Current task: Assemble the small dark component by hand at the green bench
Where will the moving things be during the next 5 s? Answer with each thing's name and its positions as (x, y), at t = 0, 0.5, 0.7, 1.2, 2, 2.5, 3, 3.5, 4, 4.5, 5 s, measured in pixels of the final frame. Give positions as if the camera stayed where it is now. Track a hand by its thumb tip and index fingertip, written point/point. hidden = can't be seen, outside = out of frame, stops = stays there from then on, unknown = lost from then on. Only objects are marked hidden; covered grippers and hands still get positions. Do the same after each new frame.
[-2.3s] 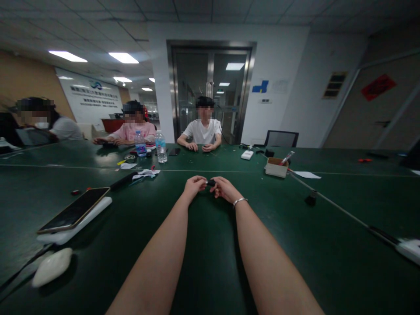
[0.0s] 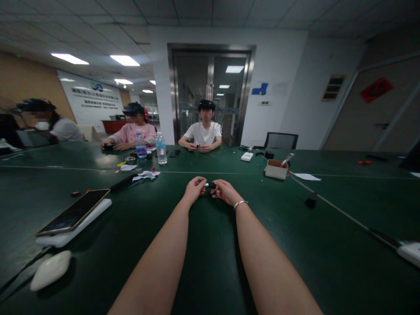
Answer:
left hand: (207, 181)/(206, 181) (209, 183)/(207, 183) (209, 183)/(207, 185) (207, 180)/(206, 188) (205, 180)/(206, 189) (205, 179)/(205, 190) (207, 180)/(206, 190) (209, 183)/(207, 186) (207, 182)/(207, 185) (205, 180)/(207, 187) (205, 178)/(205, 188)

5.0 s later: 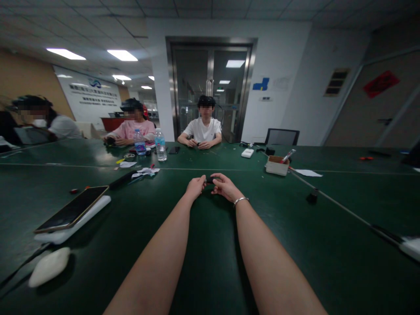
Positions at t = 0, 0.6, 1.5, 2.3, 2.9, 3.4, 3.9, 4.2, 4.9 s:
left hand: (205, 175)/(205, 185) (209, 179)/(207, 181) (206, 177)/(208, 179) (207, 181)/(208, 176) (206, 179)/(207, 176) (204, 178)/(207, 177) (204, 177)/(206, 179) stops

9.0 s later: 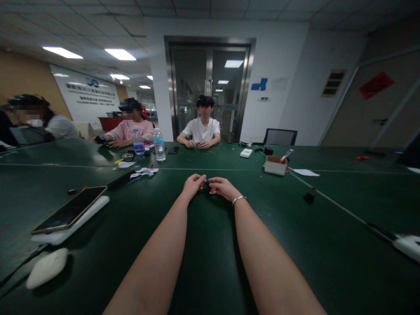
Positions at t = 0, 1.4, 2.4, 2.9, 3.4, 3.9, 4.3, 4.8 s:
left hand: (206, 176)/(204, 180) (207, 179)/(208, 178) (206, 179)/(207, 178) (207, 179)/(207, 177) (207, 179)/(205, 179) (207, 179)/(203, 180) (204, 178)/(202, 178) (198, 173)/(200, 175)

